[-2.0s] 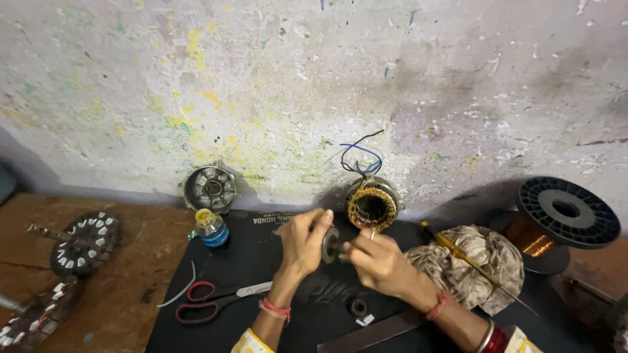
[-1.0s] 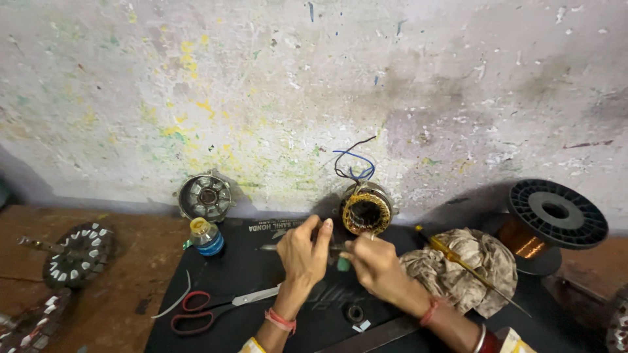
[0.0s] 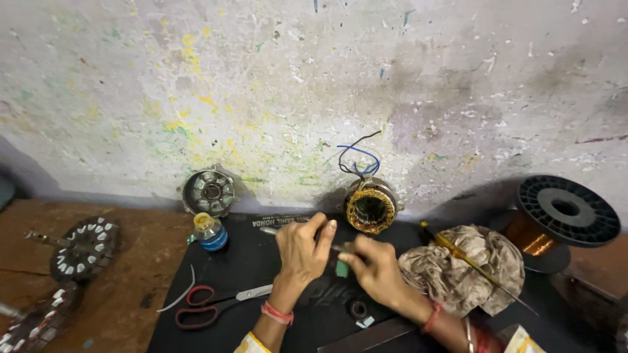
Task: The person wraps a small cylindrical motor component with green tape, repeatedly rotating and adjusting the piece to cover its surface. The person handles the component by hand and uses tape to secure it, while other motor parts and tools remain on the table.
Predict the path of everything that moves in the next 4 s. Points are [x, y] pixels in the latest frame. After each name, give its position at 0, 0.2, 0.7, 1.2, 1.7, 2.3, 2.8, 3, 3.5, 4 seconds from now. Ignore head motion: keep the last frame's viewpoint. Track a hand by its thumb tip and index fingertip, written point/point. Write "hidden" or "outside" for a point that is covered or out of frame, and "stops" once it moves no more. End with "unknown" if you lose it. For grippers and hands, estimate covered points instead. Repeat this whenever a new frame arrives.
green strip of tape or sandpaper: [342, 265] [346, 261] [349, 253] [357, 243] [370, 220] [356, 250] [341, 265] [341, 264] [350, 262] [348, 265]
left hand: [335, 221]/[325, 228] [333, 224]/[325, 231] [334, 224]/[328, 226] [317, 222]/[320, 215] [289, 207]/[314, 217] [345, 231]/[332, 232] [339, 231]/[333, 231] [336, 223]/[328, 231] [337, 227]/[331, 228] [333, 224]/[327, 233]
right hand: [345, 250]/[353, 249] [347, 244]/[355, 247] [350, 246]/[359, 248] [364, 238]/[359, 235] [378, 216]/[375, 214] [354, 233]/[352, 240] [346, 249]/[350, 253] [344, 252]/[349, 253] [347, 245]/[350, 244] [344, 247]/[347, 248]

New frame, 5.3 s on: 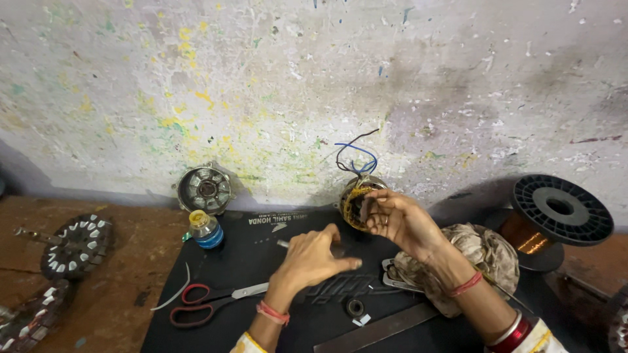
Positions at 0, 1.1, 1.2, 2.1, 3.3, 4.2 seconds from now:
green strip of tape or sandpaper: [366, 208] [344, 258] [344, 258] [349, 251] [340, 254] [339, 261]
left hand: [356, 266]/[332, 242] [346, 263]/[337, 241] [342, 265]/[336, 240] [355, 286]/[340, 239] [346, 279]/[334, 221] [339, 275]/[337, 224]
right hand: [383, 201]/[367, 198] [337, 254]/[338, 238] [337, 255]/[338, 234] [342, 240]/[338, 233] [338, 250]/[338, 233] [337, 265]/[337, 240]

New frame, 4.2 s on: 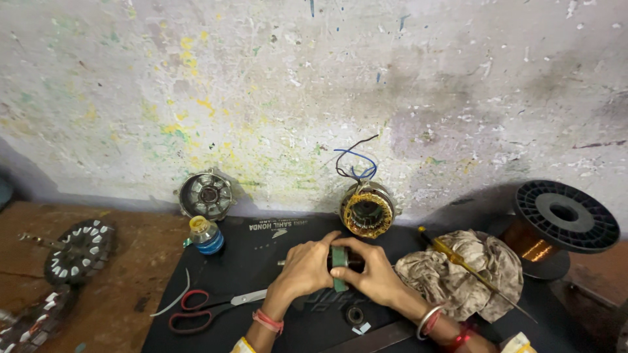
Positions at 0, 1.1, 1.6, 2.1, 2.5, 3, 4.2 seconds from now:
cylindrical metal rotor with shaft: [336, 260] [348, 260] [348, 254] [351, 250] [354, 257] [353, 242] [357, 269]
green strip of tape or sandpaper: [339, 266] [367, 231] [358, 233] [353, 249] [354, 256] [351, 247] [366, 266]
left hand: [339, 280]/[337, 229] [360, 284]/[349, 244] [357, 281]/[343, 243] [358, 276]/[351, 232] [359, 277]/[361, 236] [358, 269]/[357, 239] [365, 294]/[350, 248]
right hand: [336, 270]/[337, 245] [366, 227]/[368, 214] [358, 240]/[357, 221] [362, 248]/[352, 231] [351, 259]/[350, 241] [357, 245]/[351, 231] [371, 266]/[367, 250]

